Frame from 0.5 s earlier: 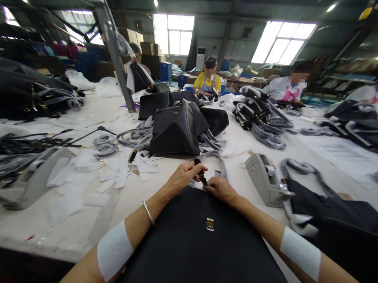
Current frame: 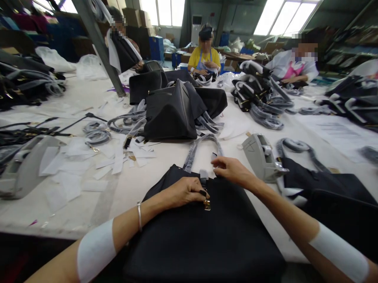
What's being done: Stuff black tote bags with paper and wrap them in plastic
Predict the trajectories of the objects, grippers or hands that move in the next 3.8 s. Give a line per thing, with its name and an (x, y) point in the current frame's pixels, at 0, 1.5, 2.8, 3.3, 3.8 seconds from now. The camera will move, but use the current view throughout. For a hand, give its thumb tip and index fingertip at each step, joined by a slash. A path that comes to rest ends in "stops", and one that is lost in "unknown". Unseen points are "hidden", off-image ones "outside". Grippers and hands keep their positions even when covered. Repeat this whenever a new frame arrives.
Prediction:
black tote bag with wrapped handles: (204, 228) (201, 231) hidden (233, 235) (212, 210)
left hand: (207, 200)/(212, 199) (195, 230)/(205, 224) unknown
right hand: (214, 172)/(210, 169) (203, 211)/(208, 206) unknown

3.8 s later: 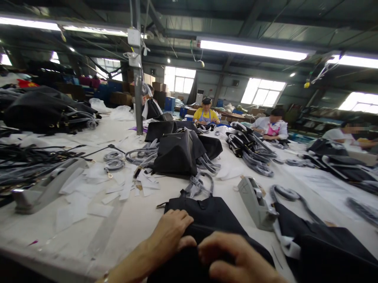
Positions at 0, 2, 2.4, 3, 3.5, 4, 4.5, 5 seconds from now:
black tote bag with wrapped handles: (210, 236) hidden (199, 228) (210, 263) (215, 269) (210, 258) (212, 260) (197, 233)
right hand: (211, 269)/(200, 254) (247, 225)/(245, 210) (219, 203)/(216, 196) (215, 185)/(219, 188) (223, 181)/(223, 179) (216, 178)/(215, 177) (213, 179)/(213, 178) (211, 187)/(212, 183)

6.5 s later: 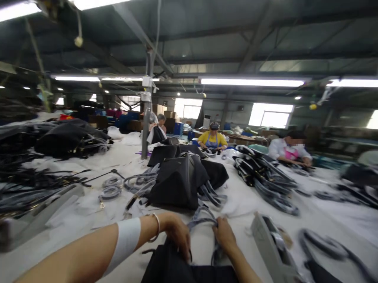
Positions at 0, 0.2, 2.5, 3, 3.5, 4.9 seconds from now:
black tote bag with wrapped handles: (186, 271) (193, 274) outside outside outside hidden

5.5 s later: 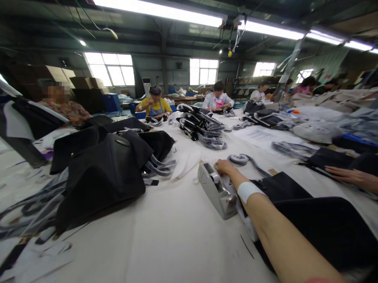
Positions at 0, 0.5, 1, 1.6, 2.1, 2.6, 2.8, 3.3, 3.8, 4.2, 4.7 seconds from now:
brown hang tag with string: hidden hidden (217, 248) outside outside outside outside outside outside outside (150, 265)

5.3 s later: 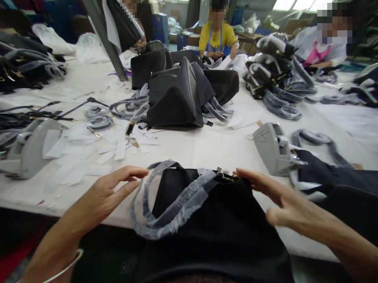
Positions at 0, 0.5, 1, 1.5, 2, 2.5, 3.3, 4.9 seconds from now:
black tote bag with wrapped handles: (213, 232) (209, 231) (210, 211) (206, 186) (205, 179) (205, 178) (208, 176) hidden
left hand: (142, 188)/(151, 174) (184, 164)/(192, 149) (165, 145)/(166, 136) (191, 142)/(189, 134) (191, 137)/(197, 134) (189, 134)/(188, 137) (194, 140)/(201, 135) unknown
right hand: (248, 206)/(239, 168) (218, 178)/(215, 165) (223, 150)/(221, 138) (221, 139)/(220, 133) (214, 129)/(210, 124) (209, 133)/(210, 134) (208, 138)/(202, 133) (133, 127)/(136, 125)

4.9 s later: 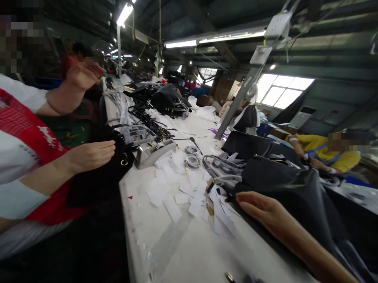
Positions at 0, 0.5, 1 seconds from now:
coiled plastic-wrapped shoulder strap: (193, 161) (192, 160) (304, 265)
right hand: (244, 204)/(237, 197) (187, 168)/(184, 164) (285, 262)/(275, 234)

